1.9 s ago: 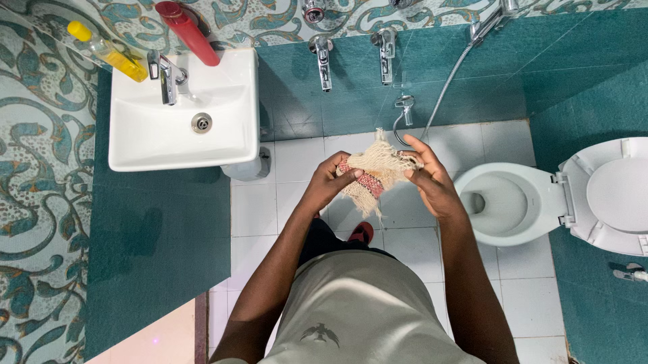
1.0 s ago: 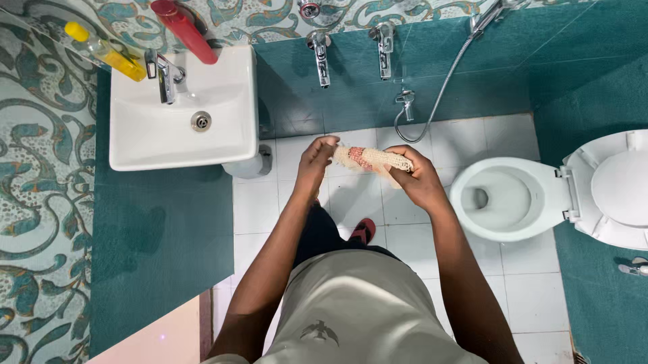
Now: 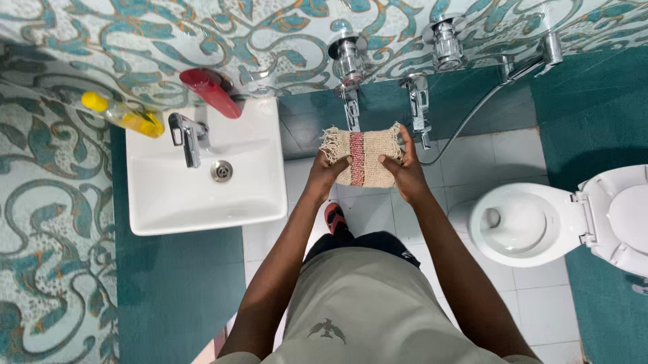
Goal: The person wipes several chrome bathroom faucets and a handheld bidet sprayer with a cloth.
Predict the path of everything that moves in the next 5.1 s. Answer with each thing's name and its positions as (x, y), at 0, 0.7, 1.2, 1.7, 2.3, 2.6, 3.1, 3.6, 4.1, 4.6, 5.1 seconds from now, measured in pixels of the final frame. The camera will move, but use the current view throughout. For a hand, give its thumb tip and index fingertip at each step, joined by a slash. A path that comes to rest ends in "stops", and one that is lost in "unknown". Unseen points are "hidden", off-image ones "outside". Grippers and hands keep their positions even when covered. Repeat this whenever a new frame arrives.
beige woven cloth with red stripe: (362, 158) (356, 97) (360, 98) (364, 91) (362, 87) (357, 86) (358, 88) (360, 92) (373, 126) (363, 112) (365, 124)
left hand: (349, 160)/(343, 144) (357, 103)/(348, 79) (359, 102)/(349, 85) (366, 100)/(356, 83) (369, 99)/(363, 77) (359, 95)/(352, 74) (360, 101)/(352, 85) (357, 93)/(354, 98) (371, 128)/(366, 110) (366, 120)/(350, 104) (362, 119)/(354, 117)
right hand: (381, 159)/(399, 127) (362, 96)/(367, 79) (362, 92)/(367, 89) (367, 91)/(376, 93) (377, 99)/(368, 74) (373, 91)/(364, 71) (370, 97)/(361, 78) (366, 80)/(359, 69) (383, 127)/(371, 112) (369, 112)/(370, 101) (368, 119)/(368, 111)

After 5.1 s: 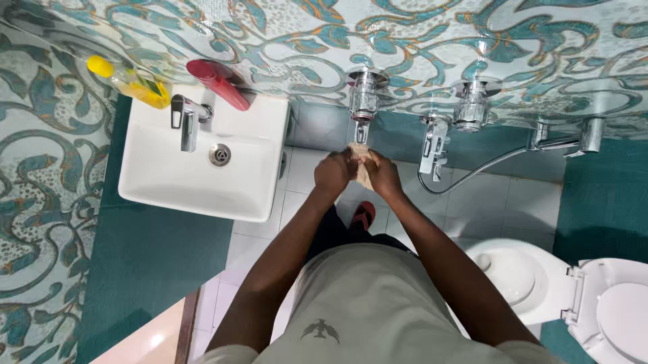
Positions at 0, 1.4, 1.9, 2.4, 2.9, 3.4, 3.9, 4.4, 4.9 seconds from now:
beige woven cloth with red stripe: (360, 164) (370, 182) (372, 123) (369, 118) (371, 116) (369, 167) (364, 153) (362, 158) (367, 164)
left hand: (357, 160)/(351, 154) (366, 182)/(358, 175) (371, 126)/(357, 115) (362, 133)/(351, 111) (366, 123)/(352, 101) (367, 172)/(348, 152) (355, 146)/(345, 141) (354, 162)/(349, 151) (357, 163)/(351, 168)
right hand: (365, 159)/(369, 151) (373, 174)/(369, 160) (371, 119)/(374, 115) (369, 123)/(374, 111) (369, 107)/(373, 107) (365, 162)/(374, 163) (363, 140)/(363, 134) (361, 151)/(358, 151) (364, 158)/(361, 155)

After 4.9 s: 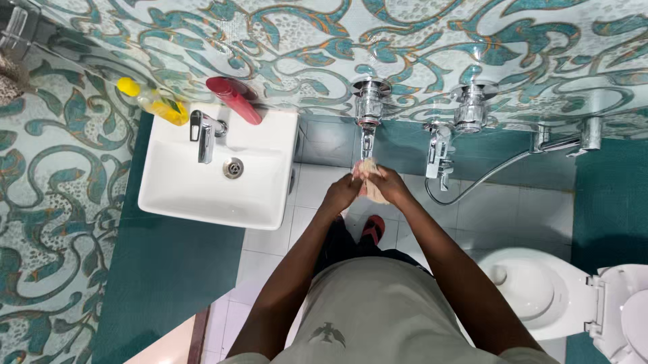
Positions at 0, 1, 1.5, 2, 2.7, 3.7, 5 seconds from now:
beige woven cloth with red stripe: (370, 180) (370, 142) (368, 145) (368, 135) (366, 145) (365, 171) (358, 208)
left hand: (360, 179)/(354, 184) (364, 127)/(356, 125) (362, 133)/(355, 125) (365, 121)/(360, 122) (363, 139)/(357, 128) (362, 165)/(353, 151) (352, 207)/(343, 202)
right hand: (367, 174)/(364, 171) (376, 121)/(376, 122) (378, 130)/(378, 124) (372, 117)/(377, 112) (371, 139)/(378, 134) (369, 159)/(376, 152) (360, 204)/(370, 203)

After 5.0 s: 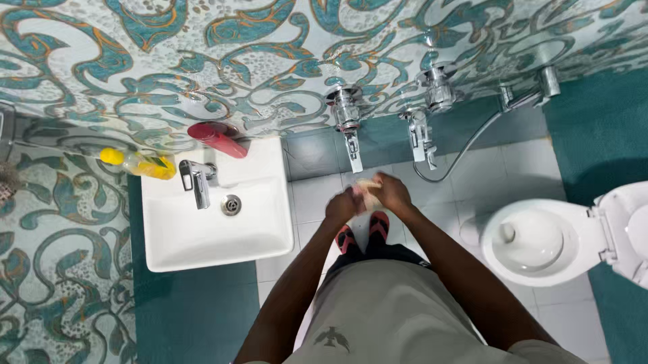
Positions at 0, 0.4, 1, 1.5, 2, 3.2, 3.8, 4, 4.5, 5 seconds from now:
beige woven cloth with red stripe: (368, 193) (397, 191) (428, 112) (430, 106) (430, 111) (429, 118) (433, 128) (425, 130) (424, 129) (433, 117)
left hand: (362, 193)/(352, 193) (391, 190)/(383, 176) (436, 120)/(412, 102) (430, 112)/(412, 102) (429, 117)/(412, 112) (428, 127)/(414, 125) (423, 125)/(407, 124) (427, 136)/(408, 138) (421, 125)/(405, 126) (426, 115)/(419, 97)
right hand: (369, 188)/(378, 184) (410, 180)/(410, 177) (436, 110)/(435, 108) (432, 101)/(437, 96) (434, 104)/(438, 91) (432, 114)/(435, 105) (427, 116)/(435, 101) (431, 123)/(431, 113) (424, 119)/(420, 112) (437, 109)/(433, 91)

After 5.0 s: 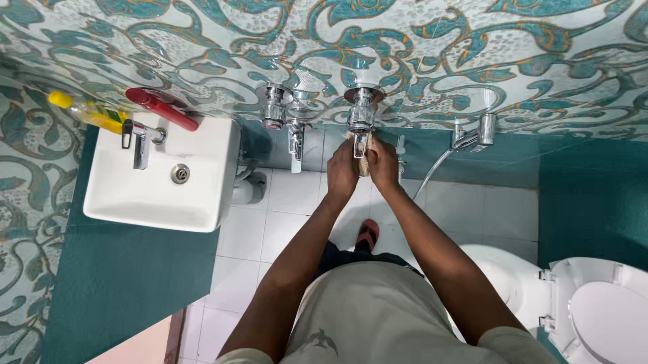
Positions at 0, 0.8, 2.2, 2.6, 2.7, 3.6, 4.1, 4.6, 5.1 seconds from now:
beige woven cloth with red stripe: (362, 159) (365, 162) (371, 149) (374, 154) (369, 143) (365, 150) (339, 177) (326, 155) (308, 132)
left hand: (355, 155)/(351, 135) (359, 154)/(351, 157) (369, 152)/(343, 123) (366, 142)/(356, 137) (364, 141)/(357, 129) (359, 170)/(349, 156) (335, 197)/(317, 171) (321, 140)/(315, 138) (316, 153)/(303, 126)
right hand: (370, 152)/(370, 133) (368, 151)/(371, 151) (376, 138)/(394, 125) (366, 132)/(374, 136) (368, 130)/(371, 135) (362, 157)/(365, 150) (334, 184)/(340, 190) (327, 131)/(330, 130) (322, 136)/(327, 143)

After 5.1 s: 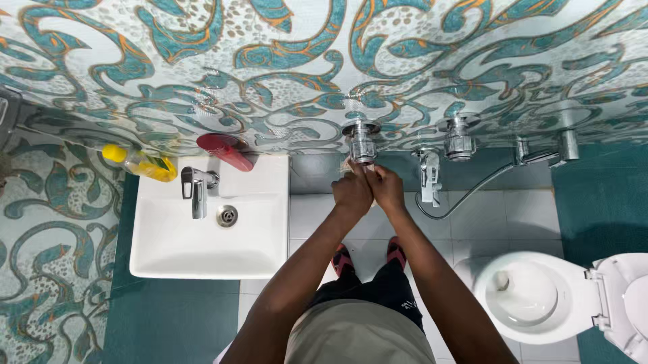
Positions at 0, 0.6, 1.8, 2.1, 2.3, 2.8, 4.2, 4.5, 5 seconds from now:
beige woven cloth with red stripe: (354, 169) (363, 188) (368, 234) (370, 223) (366, 173) (376, 163) (374, 164) (371, 156) (374, 167)
left hand: (365, 188)/(349, 164) (372, 205)/(356, 179) (370, 236)/(357, 226) (364, 226)/(351, 211) (364, 183)/(335, 151) (375, 170)/(357, 144) (372, 181)/(360, 157) (367, 181)/(358, 152) (382, 206)/(363, 162)
right hand: (369, 171)/(373, 177) (371, 196)/(369, 188) (368, 227)/(366, 222) (373, 217)/(390, 199) (381, 169)/(405, 145) (367, 139)/(368, 152) (379, 150)/(385, 154) (380, 163)/(389, 146) (387, 174)/(405, 145)

